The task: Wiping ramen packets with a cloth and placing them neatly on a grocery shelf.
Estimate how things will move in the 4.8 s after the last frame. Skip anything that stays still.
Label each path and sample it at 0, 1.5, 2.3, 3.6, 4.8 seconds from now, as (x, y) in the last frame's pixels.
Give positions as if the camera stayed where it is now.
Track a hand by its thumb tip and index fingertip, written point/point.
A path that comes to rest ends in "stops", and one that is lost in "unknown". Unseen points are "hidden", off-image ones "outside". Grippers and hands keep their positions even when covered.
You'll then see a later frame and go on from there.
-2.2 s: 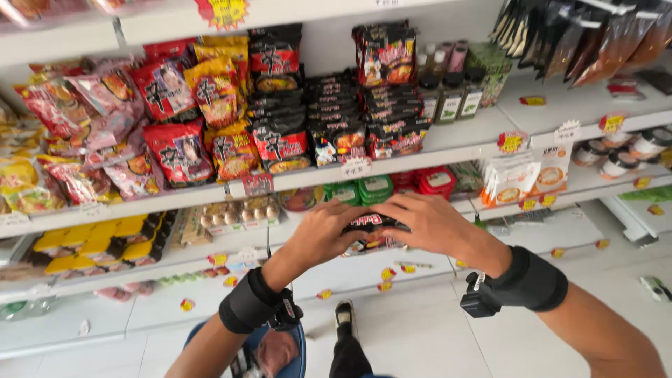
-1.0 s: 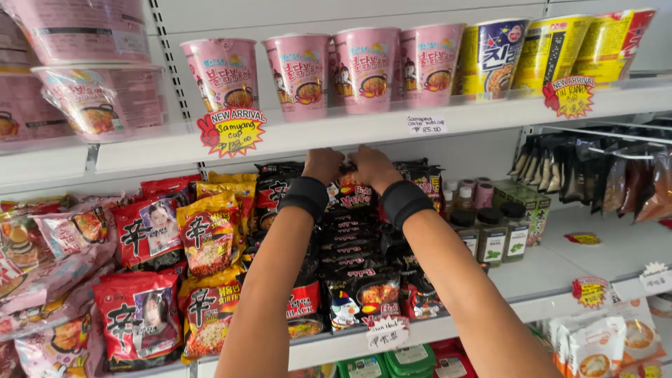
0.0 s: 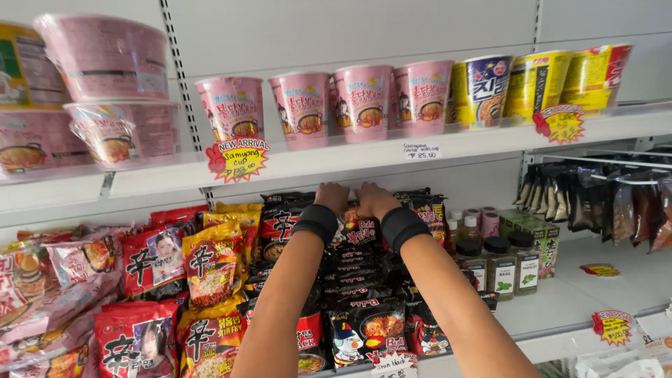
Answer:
left hand: (346, 205)/(344, 196) outside outside outside outside
right hand: (360, 212)/(358, 195) outside outside outside outside

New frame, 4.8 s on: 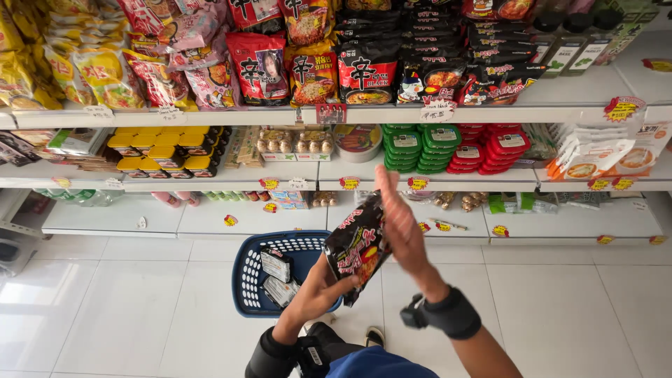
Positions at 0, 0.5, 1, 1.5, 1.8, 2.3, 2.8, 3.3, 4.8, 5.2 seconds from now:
black Buldak ramen packet: (358, 247) (372, 214) (340, 271) (339, 270) (297, 244) (289, 225) (272, 233) (322, 200) (461, 188) (466, 208)
pink striped cloth: (393, 208) (429, 227) (346, 216) (348, 208) (334, 253) (301, 264) (328, 266) (325, 273) stops
left hand: (356, 279)/(350, 238) (333, 256)/(324, 227) (328, 258)/(344, 241) (321, 260)/(334, 241) (277, 248)/(297, 234) (285, 256)/(299, 237) (252, 234)/(269, 226) (279, 209)/(290, 194) (434, 190)/(424, 161) (464, 190)/(456, 147)
right hand: (383, 236)/(377, 209) (388, 236)/(409, 191) (334, 271)/(320, 231) (343, 245)/(340, 200) (330, 283)/(325, 244) (290, 293)/(281, 264) (320, 249)/(321, 249) (325, 230)/(333, 207) (514, 188)/(507, 172) (478, 208)/(481, 182)

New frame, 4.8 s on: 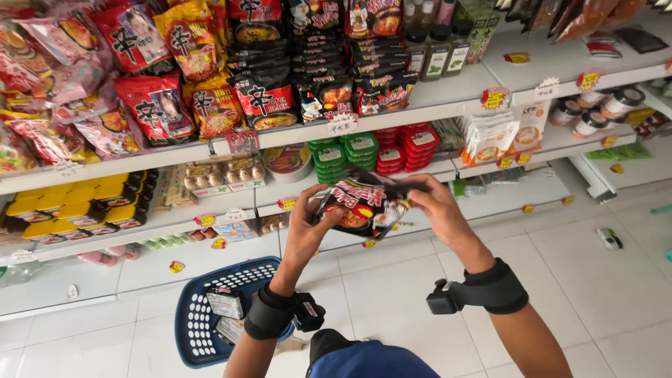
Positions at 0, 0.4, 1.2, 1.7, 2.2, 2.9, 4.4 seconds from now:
black Buldak ramen packet: (365, 205) (368, 224) (359, 190) (332, 60) (316, 5) (317, 15) hidden
left hand: (341, 212)/(329, 186) (363, 208)/(348, 169) (336, 195)/(322, 173) (309, 64)/(292, 35) outside (296, 4)/outside (303, 218)/(307, 210)
right hand: (415, 193)/(407, 179) (384, 220)/(381, 195) (383, 181)/(388, 151) (350, 51)/(357, 25) outside outside (339, 194)/(332, 187)

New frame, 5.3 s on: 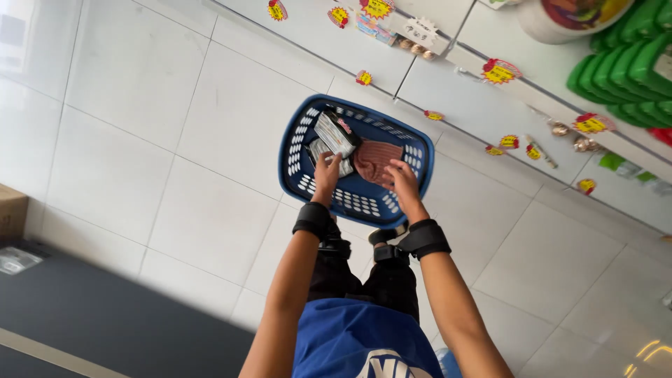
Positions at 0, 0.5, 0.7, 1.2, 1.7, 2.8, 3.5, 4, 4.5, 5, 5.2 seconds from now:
black Buldak ramen packet: (336, 133) (338, 124) (340, 127) (335, 135) (378, 120) (556, 138) (500, 181) (504, 194) (537, 220) (490, 140) (488, 204)
pink striped cloth: (376, 162) (388, 150) (388, 147) (379, 141) (382, 123) (549, 228) (644, 225) (658, 219) outside (573, 360) (632, 247)
left hand: (340, 156)/(331, 154) (356, 107)/(321, 112) (354, 111)/(327, 112) (346, 124)/(330, 118) (369, 158)/(365, 135) (511, 248)/(530, 189) (522, 263)/(545, 216) (505, 266)/(533, 229) (553, 360)/(587, 251) (489, 265)/(523, 193) (495, 304)/(541, 220)
right hand: (389, 169)/(389, 163) (364, 163)/(364, 163) (365, 166)/(366, 161) (385, 149)/(383, 147) (389, 166)/(395, 142) (516, 269)/(544, 233) (608, 258)/(624, 214) (583, 262)/(620, 213) outside outside/(600, 345) (577, 272)/(580, 238)

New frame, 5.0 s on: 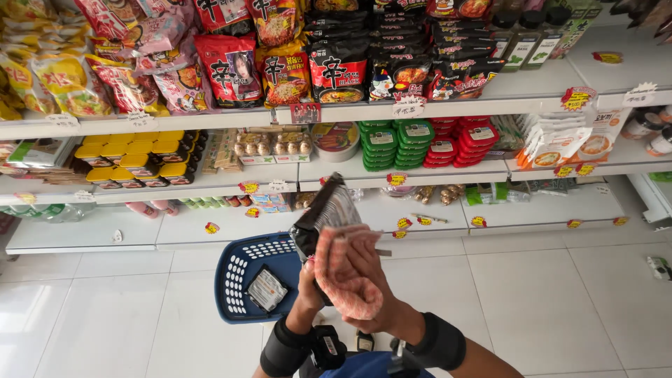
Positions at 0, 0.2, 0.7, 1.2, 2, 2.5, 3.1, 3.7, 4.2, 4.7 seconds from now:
black Buldak ramen packet: (323, 220) (354, 257) (362, 240) (346, 263) (330, 217) (314, 214) (281, 233) (325, 224) (420, 244) (443, 158)
pink striped cloth: (348, 271) (400, 220) (413, 225) (370, 239) (352, 260) (363, 257) (322, 254) (314, 266) (306, 276) (306, 276)
left hand: (316, 265)/(334, 229) (328, 284)/(344, 233) (353, 253)/(330, 221) (359, 266)/(353, 240) (328, 245)/(309, 232) (307, 242)/(286, 223) (282, 260)/(260, 246) (305, 242)/(289, 225) (397, 253)/(383, 224) (419, 174)/(412, 145)
right hand: (353, 301)/(339, 249) (388, 250)/(377, 233) (383, 246)/(391, 243) (359, 271)/(363, 231) (342, 284)/(354, 252) (350, 279)/(347, 263) (328, 246)/(324, 254) (356, 235)/(353, 206) (446, 244)/(444, 216) (465, 160)/(476, 133)

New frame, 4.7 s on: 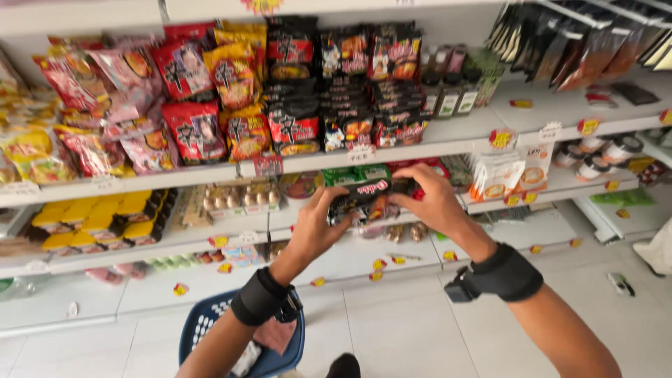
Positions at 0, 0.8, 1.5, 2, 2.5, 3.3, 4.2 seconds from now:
black Buldak ramen packet: (368, 200) (359, 61) (350, 54) (349, 58) (349, 68) hidden hidden
pink striped cloth: (275, 333) (275, 333) (275, 333) (275, 333) (275, 333) (275, 333) (271, 312)
left hand: (353, 216)/(343, 190) (337, 58)/(343, 34) (330, 54)/(334, 31) (332, 54)/(327, 36) (326, 130)/(321, 115) outside (233, 361)/(227, 374)
right hand: (393, 200)/(397, 176) (379, 51)/(375, 31) (370, 42)/(367, 24) (370, 44)/(371, 28) (356, 103)/(357, 91) outside (254, 321)/(250, 315)

